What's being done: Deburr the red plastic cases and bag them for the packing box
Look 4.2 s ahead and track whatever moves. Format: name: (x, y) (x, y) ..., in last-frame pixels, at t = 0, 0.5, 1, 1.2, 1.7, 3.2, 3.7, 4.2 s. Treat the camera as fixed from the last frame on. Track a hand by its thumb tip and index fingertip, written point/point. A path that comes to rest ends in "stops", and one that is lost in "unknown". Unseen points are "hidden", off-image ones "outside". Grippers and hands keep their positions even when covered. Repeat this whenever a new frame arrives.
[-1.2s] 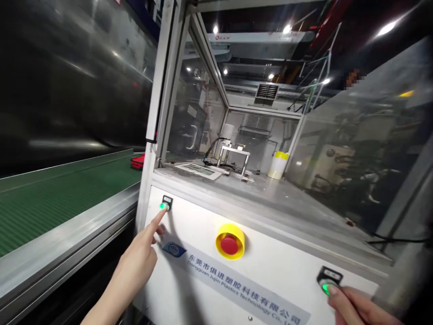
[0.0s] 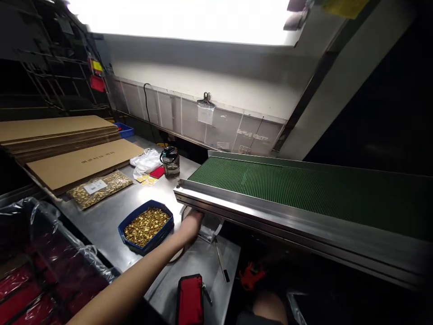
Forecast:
red plastic case with black rim: (190, 301) (190, 301) (190, 301) (190, 301) (190, 301) outside outside outside
small clear plastic bag: hidden hidden (207, 231) (213, 268) outside outside outside outside
left hand: (207, 223)/(204, 221) (210, 220)/(207, 218) (212, 227)/(208, 233) (218, 250)/(218, 258) outside outside outside outside

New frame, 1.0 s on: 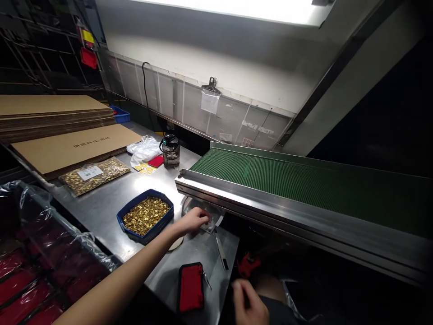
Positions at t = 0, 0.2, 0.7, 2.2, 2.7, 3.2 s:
red plastic case with black rim: (191, 287) (191, 287) (191, 287) outside outside outside
small clear plastic bag: (208, 222) (216, 258) (248, 319) outside outside outside
left hand: (214, 218)/(209, 224) (221, 241)/(220, 248) (236, 315)/(232, 313) outside outside outside
right hand: (230, 276)/(229, 275) (213, 249)/(213, 242) (256, 315)/outside outside unknown

